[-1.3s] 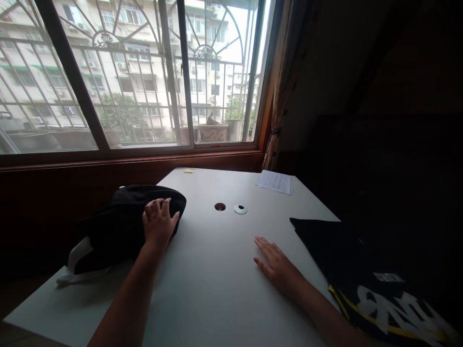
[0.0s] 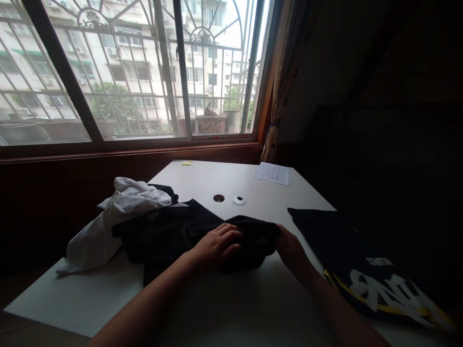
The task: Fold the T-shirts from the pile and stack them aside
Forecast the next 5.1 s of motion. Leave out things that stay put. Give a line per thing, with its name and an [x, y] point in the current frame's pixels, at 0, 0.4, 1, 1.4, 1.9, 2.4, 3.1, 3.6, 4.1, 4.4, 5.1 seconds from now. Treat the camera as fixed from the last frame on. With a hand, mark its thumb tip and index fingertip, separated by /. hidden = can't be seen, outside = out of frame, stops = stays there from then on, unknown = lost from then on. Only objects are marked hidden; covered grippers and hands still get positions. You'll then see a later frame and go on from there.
black Nike T-shirt: [199, 241] [244, 242] [245, 245] [245, 245] [243, 248] [237, 262] [234, 267] stops
left hand: [240, 246]/[246, 239] [231, 241]/[234, 230] [225, 229]/[228, 231] [199, 209]/[200, 213] [206, 215]/[204, 222] [219, 242]/[225, 234] [218, 255]/[225, 249] [220, 247]/[225, 246] [219, 242]/[225, 240] [219, 240]/[224, 239] [215, 233]/[220, 233]

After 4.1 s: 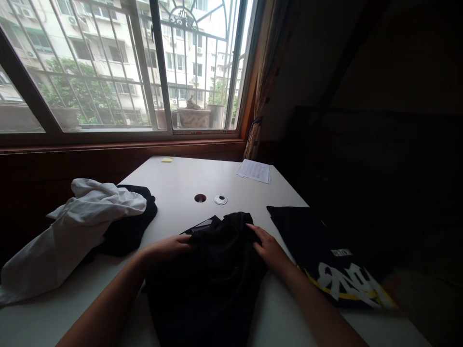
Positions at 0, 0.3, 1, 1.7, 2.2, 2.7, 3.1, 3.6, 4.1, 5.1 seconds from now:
black Nike T-shirt: [208, 278] [208, 278] [208, 279] [210, 271] [210, 293] [225, 257] [233, 262] [226, 259] [214, 272] [228, 277]
left hand: [197, 250]/[204, 246] [197, 247]/[204, 244] [193, 241]/[199, 238] [172, 224]/[177, 216] [189, 268]/[202, 249] unknown
right hand: [256, 242]/[245, 224] [256, 244]/[243, 225] [256, 231]/[251, 221] [277, 220]/[285, 206] [244, 247]/[238, 227] [286, 195]/[282, 181] [258, 223]/[251, 209] [262, 283]/[251, 265] [261, 278]/[251, 271] [315, 234]/[307, 237]

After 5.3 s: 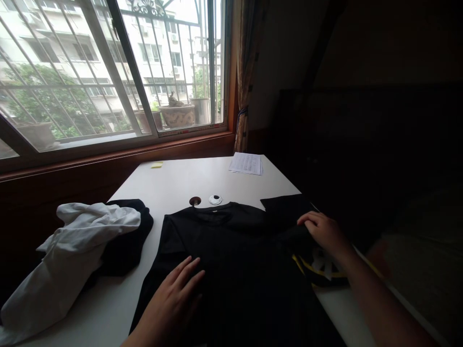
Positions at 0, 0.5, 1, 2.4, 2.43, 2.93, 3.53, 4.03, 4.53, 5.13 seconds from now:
left hand: [196, 294]/[207, 273] [208, 291]/[216, 266] [206, 294]/[215, 269] [177, 263]/[181, 250] [174, 263]/[178, 249] [164, 255]/[174, 248] [140, 242]/[143, 238] [182, 223]/[184, 214] [180, 219]/[180, 218] [184, 216]/[188, 209]
right hand: [306, 222]/[298, 225] [289, 220]/[295, 229] [284, 226]/[288, 225] [252, 234]/[247, 226] [252, 234]/[247, 226] [251, 235]/[247, 224] [251, 235]/[247, 224] [263, 223]/[258, 216] [281, 221]/[285, 218] [285, 213]/[284, 208]

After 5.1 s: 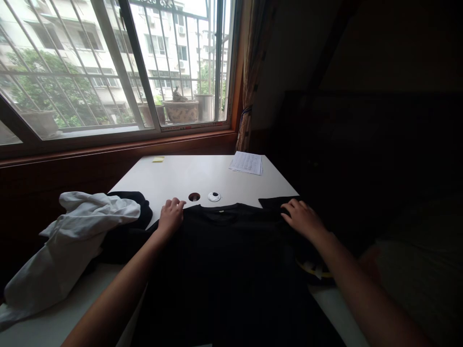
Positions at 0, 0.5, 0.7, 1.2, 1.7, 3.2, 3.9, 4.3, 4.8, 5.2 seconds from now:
black Nike T-shirt: [228, 275] [223, 273] [223, 271] [222, 269] [220, 269] [223, 269] [218, 268] [219, 270] [220, 271] [232, 271]
left hand: [183, 210]/[187, 204] [204, 218]/[200, 204] [202, 213]/[197, 200] unknown
right hand: [282, 213]/[280, 208] [232, 220]/[233, 206] [233, 214]/[236, 202] [254, 210]/[256, 200] [268, 207]/[269, 204] [258, 229]/[257, 212] [250, 260]/[251, 236] [282, 217]/[286, 210] [291, 212]/[294, 208] [311, 205]/[313, 197]

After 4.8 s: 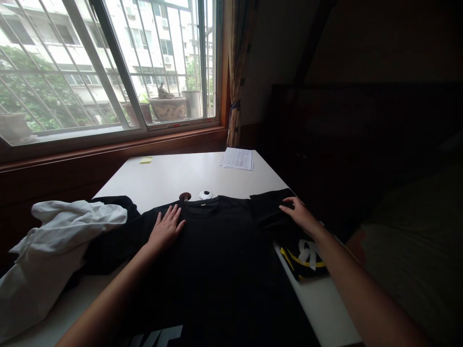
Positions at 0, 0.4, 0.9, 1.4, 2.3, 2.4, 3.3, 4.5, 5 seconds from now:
black Nike T-shirt: [213, 270] [226, 269] [230, 268] [232, 266] [226, 267] [226, 267] [230, 270] stops
left hand: [184, 221]/[182, 209] [202, 222]/[197, 208] [184, 222]/[180, 209] [150, 223]/[146, 209] [144, 216]/[148, 207] [145, 217]/[150, 208] [146, 217]/[149, 211] [172, 230]/[173, 217] [168, 227]/[169, 211]
right hand: [281, 205]/[284, 201] [299, 197]/[301, 189] [304, 210]/[300, 199] [272, 206]/[269, 196] [156, 278]/[151, 254] [158, 276]/[152, 253] [166, 274]/[159, 258] [186, 236]/[183, 224] [180, 232]/[177, 216]

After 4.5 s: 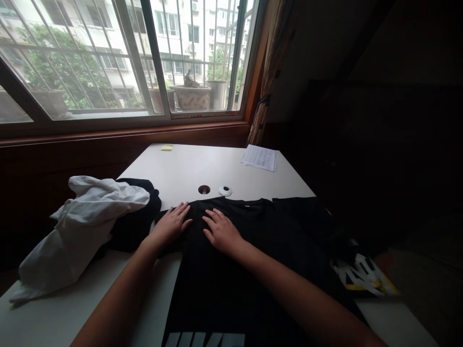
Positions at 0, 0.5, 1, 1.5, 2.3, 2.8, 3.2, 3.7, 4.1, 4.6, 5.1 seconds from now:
black Nike T-shirt: [250, 272] [247, 270] [248, 269] [248, 270] [246, 270] [241, 270] [238, 270] [237, 270] stops
left hand: [191, 221]/[192, 208] [187, 216]/[188, 202] [184, 215]/[185, 201] [197, 219]/[200, 203] unknown
right hand: [205, 229]/[202, 216] [199, 224]/[197, 208] [210, 226]/[207, 208] [213, 226]/[211, 208] [216, 221]/[215, 206] [222, 218]/[219, 204] [241, 207]/[239, 195] [244, 201]/[240, 193] stops

